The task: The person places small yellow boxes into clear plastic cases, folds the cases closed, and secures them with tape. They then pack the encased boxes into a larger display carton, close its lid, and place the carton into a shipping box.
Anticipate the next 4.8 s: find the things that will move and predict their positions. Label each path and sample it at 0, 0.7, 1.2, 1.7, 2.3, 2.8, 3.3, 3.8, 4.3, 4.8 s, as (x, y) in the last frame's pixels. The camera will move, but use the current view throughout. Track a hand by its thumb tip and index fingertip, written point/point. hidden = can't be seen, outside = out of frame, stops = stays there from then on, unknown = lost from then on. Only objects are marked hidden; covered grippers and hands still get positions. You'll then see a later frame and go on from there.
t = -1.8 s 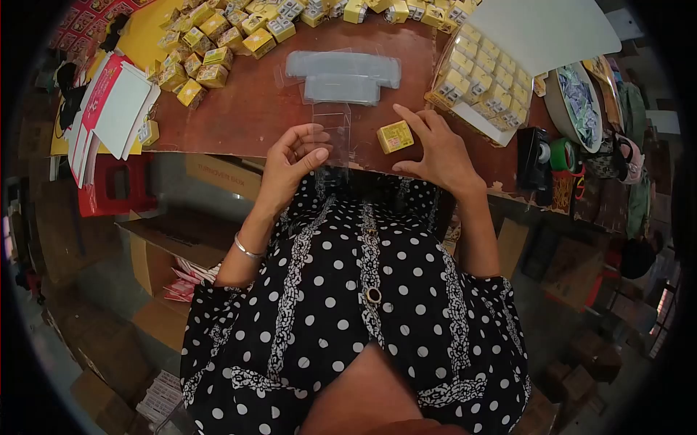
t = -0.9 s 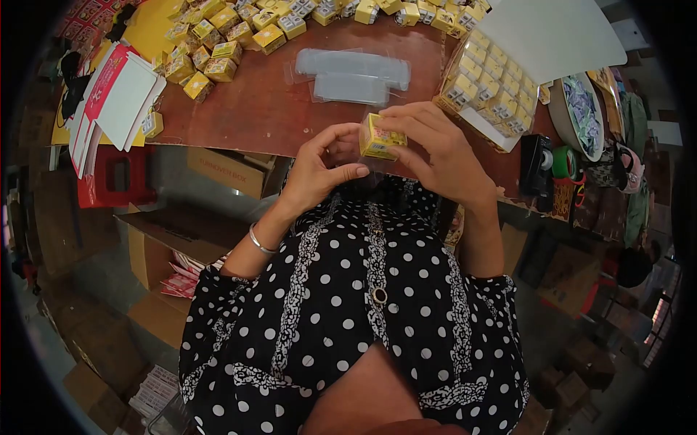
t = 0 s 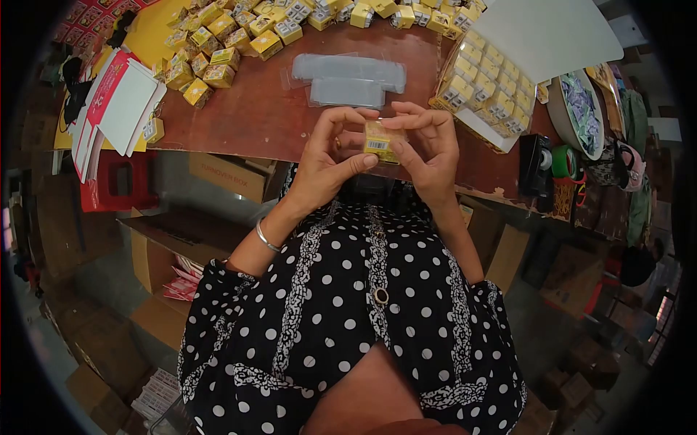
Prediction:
clear plastic case: (378, 156) (382, 161) (384, 148) (392, 152) (298, 140) (276, 132) (333, 133) (363, 152) (365, 157) (384, 174)
small yellow printed box: (381, 142) (385, 151) (385, 137) (369, 145) (296, 153) (277, 142) (334, 144) (362, 162) (365, 171) (380, 181)
pale yellow cube keychain: hidden hidden hidden hidden hidden (303, 20) (406, 106) (408, 124) (395, 124) (396, 149)
left hand: (376, 159)/(369, 117) (380, 168)/(378, 125) (378, 153)/(375, 133) (366, 163)/(363, 102) (295, 163)/(289, 131) (275, 146)/(270, 117) (311, 140)/(329, 104) (348, 156)/(365, 124) (345, 156)/(374, 135) (379, 179)/(392, 145)
right hand: (393, 142)/(404, 136) (394, 138)/(394, 138) (483, 137)/(484, 125) (417, 143)/(419, 126) (279, 18)/outside (316, 29)/outside (422, 124)/(416, 83) (420, 139)/(410, 104) (395, 145)/(404, 113) (401, 150)/(404, 133)

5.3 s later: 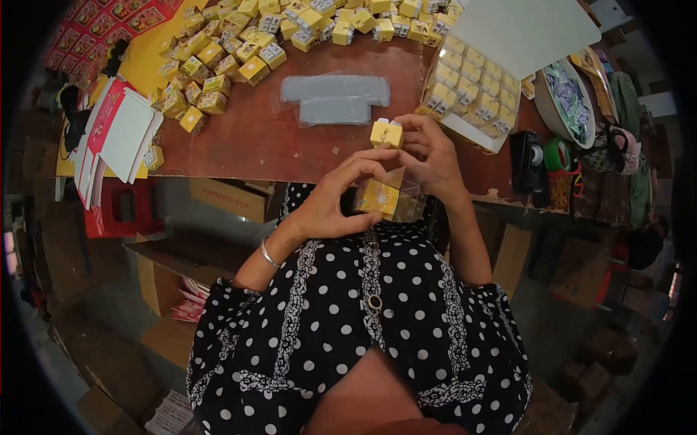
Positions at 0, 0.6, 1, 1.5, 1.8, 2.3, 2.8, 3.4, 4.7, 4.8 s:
clear plastic case: (392, 199) (347, 157) (358, 158) (370, 155) (380, 147) (378, 147) (376, 149) (377, 151) (380, 231) (381, 231)
small yellow printed box: (378, 199) (344, 164) (355, 166) (369, 170) (379, 157) hidden hidden hidden (378, 245) (379, 246)
pale yellow cube keychain: (387, 134) (394, 121) (366, 133) (369, 145) (380, 147) (378, 147) (376, 147) (377, 150) (381, 225) (382, 227)
left hand: (377, 215)/(386, 181) (346, 169)/(334, 137) (358, 173)/(348, 134) (368, 174)/(358, 117) (365, 166)/(369, 135) (369, 164)/(374, 145) (367, 164)/(367, 146) (367, 165)/(370, 154) (377, 207)/(375, 202) (379, 206)/(377, 203)
right hand: (397, 152)/(396, 122) (397, 143)/(411, 106) (382, 150)/(388, 110) (378, 163)/(387, 115) (383, 164)/(392, 129) (382, 159)/(381, 136) (379, 160)/(391, 146) (379, 163)/(385, 151) (388, 205)/(393, 204) (392, 205)/(395, 204)

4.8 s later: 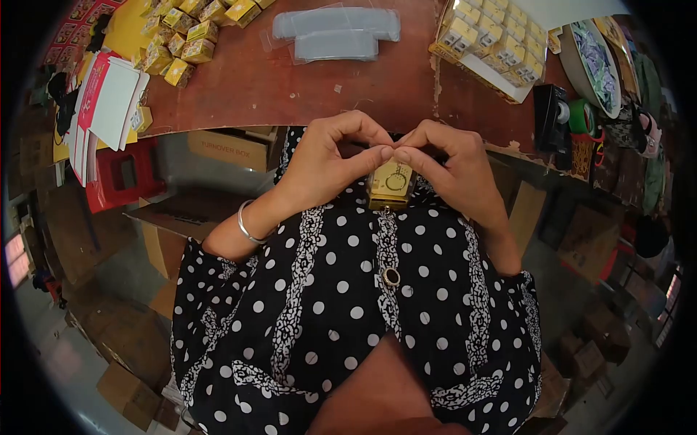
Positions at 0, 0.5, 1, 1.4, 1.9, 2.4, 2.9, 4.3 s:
clear plastic case: (390, 182) (390, 185) (397, 170) (422, 142) (425, 143) (430, 136) (448, 100) (453, 123)
small yellow printed box: (388, 199) (386, 202) (392, 194) (416, 164) (418, 164) (425, 157) (447, 122) (472, 133)
pale yellow cube keychain: (391, 176) (392, 182) (400, 163) (424, 132) (426, 133) (432, 124) (448, 93) (440, 117)
left hand: (388, 152)/(386, 147) (389, 161)/(388, 157) (382, 168)/(392, 146) (405, 144)/(414, 124) (410, 143)/(419, 122) (415, 130)/(422, 107) (431, 114)/(445, 100) (437, 138)/(447, 76)
right hand: (404, 151)/(408, 149) (405, 161)/(406, 158) (448, 167)/(453, 138) (571, 144)/(565, 148) (578, 148)/(571, 149) (560, 155)/(555, 156) (499, 126)/(493, 114) (461, 149)/(476, 96)

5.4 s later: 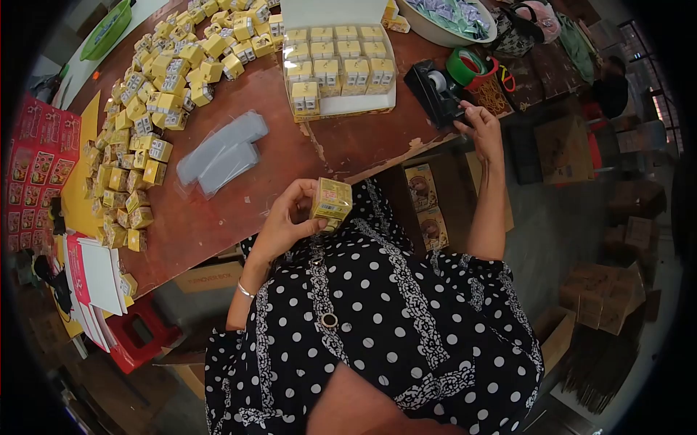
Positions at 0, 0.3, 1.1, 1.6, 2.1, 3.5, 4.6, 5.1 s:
clear plastic case: (331, 204) (330, 202) (321, 171) (313, 171) (325, 182) (330, 98) (303, 99) (303, 99)
small yellow printed box: (332, 199) (331, 195) (319, 168) (316, 166) (321, 173) (330, 107) hidden hidden
pale yellow cube keychain: (329, 221) (330, 220) (320, 187) (300, 185) (330, 203) (330, 95) (302, 96) (302, 96)
clear plastic case: (228, 166) (228, 166) (228, 166) (228, 166) (228, 166) (228, 166) (253, 189) (268, 207)
left hand: (328, 224)/(323, 190) (329, 221)/(324, 187) (323, 198)/(304, 165) (316, 190)/(294, 165) (328, 199)/(310, 172) (295, 191)/(291, 171) (226, 186)/(218, 169) (258, 219)/(227, 187)
right hand: (469, 107)/(465, 113) (461, 117)/(458, 118) (420, 127)/(414, 122) (337, 177)/(329, 166) (332, 173)/(330, 153) (343, 105)/(335, 78) (262, 199)/(246, 178) (259, 206)/(242, 191)

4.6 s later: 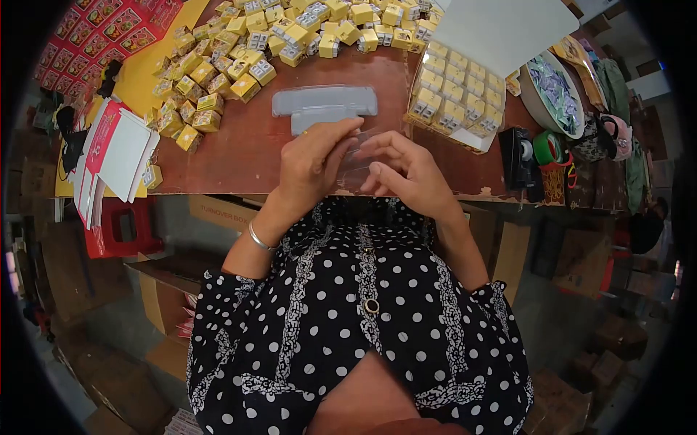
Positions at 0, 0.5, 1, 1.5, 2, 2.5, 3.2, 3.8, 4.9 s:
clear plastic case: (354, 154) (355, 178) (294, 180) (239, 165) (280, 151) (315, 164) (340, 174) (351, 163) (355, 181)
small yellow printed box: (246, 87) (246, 87) (243, 88) (245, 104) (346, 128) (376, 147) (366, 137) (350, 153) (355, 170)
left hand: (349, 137)/(358, 119) (346, 182)/(340, 139) (258, 175)/(260, 158) (209, 177)/(221, 158) (268, 172)/(270, 155) (308, 179)/(301, 155) (346, 191)/(336, 154) (346, 183)/(333, 139) (350, 187)/(334, 146)
right hand: (373, 167)/(364, 141) (368, 172)/(353, 150) (241, 92)/(248, 80) (240, 109)/(248, 91) (353, 119)/(341, 120) (387, 163)/(381, 125) (377, 153)/(380, 126) (365, 157)/(367, 123) (357, 169)/(359, 159)

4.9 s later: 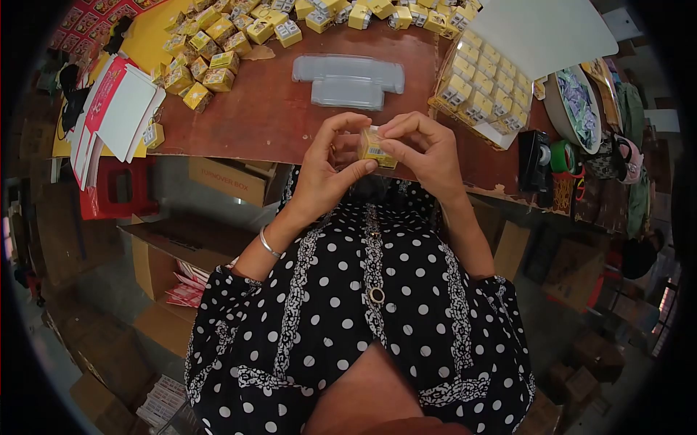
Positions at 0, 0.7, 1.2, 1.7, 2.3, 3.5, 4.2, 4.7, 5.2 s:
clear plastic case: (376, 159) (376, 160) (376, 161) (369, 151) (336, 154) (320, 137) (352, 146) (365, 151) (374, 170)
small yellow printed box: (378, 148) (379, 148) (379, 151) (369, 137) (317, 169) (317, 149) (343, 159) (362, 172) (371, 187)
pale yellow cube keychain: (289, 33) (289, 33) (289, 33) (289, 33) (289, 33) (384, 134) (393, 121) (367, 144) (376, 160)
left hand: (374, 165)/(362, 119) (373, 162)/(370, 120) (372, 165)/(364, 116) (363, 148)/(357, 121) (323, 176)/(325, 141) (322, 144)/(308, 119) (350, 164)/(339, 133) (365, 169)/(353, 124) (370, 173)/(372, 136)
right hand: (384, 147)/(388, 137) (388, 130)/(387, 130) (386, 131)/(386, 130) (380, 145)/(381, 122) (301, 39)/(309, 24) (388, 128)/(390, 122) (393, 131)/(404, 104) (377, 144)/(380, 107) (382, 156)/(381, 135)

